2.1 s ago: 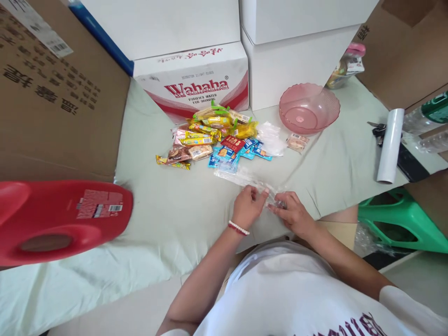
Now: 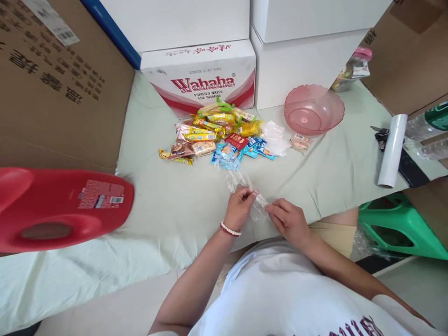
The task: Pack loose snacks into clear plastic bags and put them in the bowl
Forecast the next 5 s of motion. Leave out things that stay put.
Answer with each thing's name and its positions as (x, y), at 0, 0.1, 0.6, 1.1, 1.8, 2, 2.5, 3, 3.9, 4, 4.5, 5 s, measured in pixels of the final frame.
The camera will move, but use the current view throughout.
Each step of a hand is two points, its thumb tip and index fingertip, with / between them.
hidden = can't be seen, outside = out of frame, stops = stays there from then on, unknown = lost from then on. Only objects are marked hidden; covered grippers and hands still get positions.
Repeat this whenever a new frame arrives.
clear plastic bag: (248, 191) (248, 192) (248, 192) (258, 192) (260, 191) (266, 192) (270, 192) (272, 197) (260, 205) stops
left hand: (257, 194)/(259, 196) (254, 194)/(259, 194) (260, 197)/(258, 198) (257, 196)/(258, 200) (235, 186)/(239, 177) (233, 184)/(240, 179) (248, 181)/(255, 173) (251, 189)/(258, 187) (237, 171)/(240, 177) (240, 173)/(240, 178) (239, 174)/(240, 180) (239, 174)/(242, 172)
right hand: (272, 212)/(263, 211) (273, 211)/(264, 210) (270, 212)/(262, 212) (275, 190)/(273, 196) (276, 191)/(277, 193) (283, 198)/(284, 199) (289, 198)/(288, 199) (283, 166)/(281, 167) (261, 184)/(251, 183) (262, 184)/(252, 184) (258, 181)/(256, 174) (244, 176)/(247, 177)

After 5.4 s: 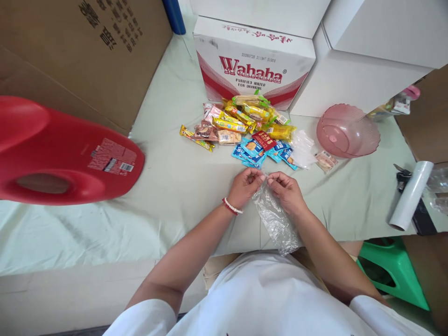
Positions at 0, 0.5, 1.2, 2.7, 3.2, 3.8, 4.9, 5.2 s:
clear plastic bag: (274, 216) (279, 200) (268, 182) (272, 191) (271, 186) (277, 187) (276, 200) (269, 199)
yellow wrapped snack: (281, 132) (281, 132) (281, 132) (281, 132) (281, 132) (281, 132) (274, 121) (264, 137)
left hand: (268, 178)/(262, 178) (256, 175)/(252, 179) (228, 153)/(223, 155) (233, 197)/(237, 213) (240, 210)/(235, 223) (226, 228)/(236, 227) (252, 202)/(242, 181) (254, 202)/(243, 181)
right hand: (267, 180)/(268, 181) (309, 169)/(309, 174) (317, 156)/(313, 157) (300, 196)/(299, 201) (309, 194)/(307, 197) (252, 223)/(243, 220) (266, 117)/(268, 105) (275, 145)/(274, 144)

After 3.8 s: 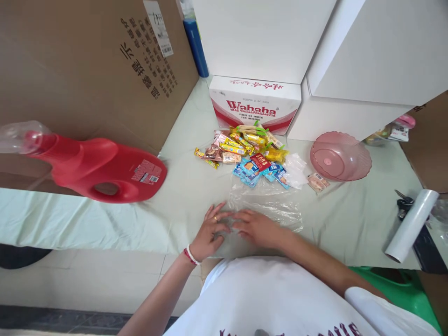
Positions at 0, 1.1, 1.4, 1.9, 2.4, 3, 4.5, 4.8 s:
clear plastic bag: (267, 203) (262, 215) (252, 213) (252, 225) (254, 223) (250, 206) (261, 211) (259, 213)
yellow wrapped snack: (276, 155) (269, 146) (255, 161) (246, 209) (254, 209) (254, 209) (251, 209) (257, 215)
left hand: (220, 234)/(229, 235) (246, 215)/(239, 195) (246, 215)/(240, 195) (237, 212)/(239, 195) (233, 232)/(237, 218) (222, 218)/(224, 221) (241, 206)/(245, 207) (250, 212)/(257, 210)
right hand: (241, 232)/(234, 229) (262, 143)/(264, 133) (262, 169)/(262, 167) (256, 218)/(250, 204) (273, 233)/(267, 220) (285, 213)/(284, 216) (253, 228)/(242, 223) (266, 212)/(261, 205)

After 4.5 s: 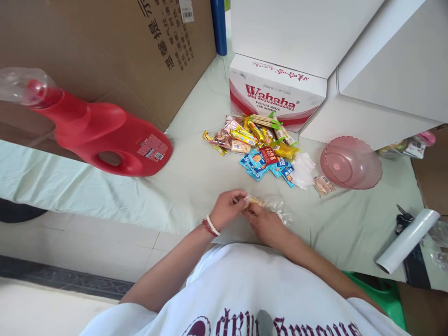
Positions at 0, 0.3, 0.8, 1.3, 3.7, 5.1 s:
clear plastic bag: (267, 206) (263, 208) (265, 211) (265, 212) (349, 162) (349, 162)
yellow wrapped snack: (255, 203) (260, 209) (260, 209) (261, 209) (350, 163) (350, 163)
clear plastic bag: hidden hidden hidden hidden (303, 187) (269, 201)
left hand: (245, 198)/(248, 199) (252, 205)/(259, 205) (252, 203)/(246, 190) (253, 204)/(248, 197) (246, 206)/(249, 205) (254, 195)/(253, 198)
right hand: (252, 222)/(242, 215) (269, 208)/(265, 200) (283, 231)/(279, 234) (282, 216)/(284, 207) (311, 186)/(307, 183) (280, 208)/(279, 209)

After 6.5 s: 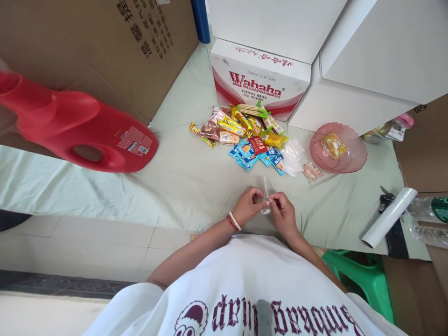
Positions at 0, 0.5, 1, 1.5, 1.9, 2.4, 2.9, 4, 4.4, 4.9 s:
clear plastic bag: (266, 198) (252, 191) (251, 194) (251, 192) (252, 193) (252, 194) (258, 202) (266, 202) (262, 203) (254, 194)
left hand: (269, 202)/(261, 198) (242, 190)/(240, 185) (238, 186)/(239, 178) (258, 202)/(259, 202) (264, 197)/(261, 203) (261, 198)/(260, 203) (262, 200)/(260, 204) (250, 202)/(243, 205) (253, 195)/(246, 188) (248, 182)/(248, 188)
right hand: (271, 199)/(270, 200) (285, 197)/(283, 199) (267, 203)/(266, 206) (267, 203)/(268, 205) (269, 206)/(265, 208) (268, 208)/(263, 209) (262, 199)/(262, 200) (261, 193)/(260, 192) (253, 192)/(260, 199) (255, 198)/(257, 199)

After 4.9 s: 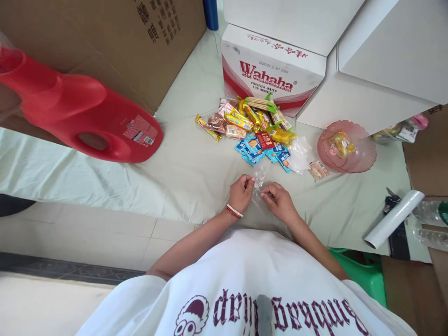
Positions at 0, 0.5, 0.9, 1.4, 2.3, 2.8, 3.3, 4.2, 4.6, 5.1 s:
clear plastic bag: (260, 190) (272, 204) (272, 205) (265, 186) (256, 196) (251, 187) (253, 192) (241, 191) (254, 180) (252, 178)
left hand: (255, 178)/(254, 184) (250, 194)/(258, 194) (259, 190)/(267, 187) (264, 190)/(259, 184) (238, 182)/(235, 185) (211, 169)/(210, 177) (220, 177)/(215, 181) (223, 172)/(218, 177) (224, 175)/(218, 178) (218, 173)/(216, 172)
right hand: (262, 194)/(263, 196) (268, 186)/(270, 191) (268, 188)/(269, 192) (272, 186)/(273, 191) (281, 185)/(282, 189) (284, 188)/(286, 192) (287, 187)/(289, 191) (259, 207)/(257, 200) (285, 169)/(284, 170) (289, 164)/(293, 154)

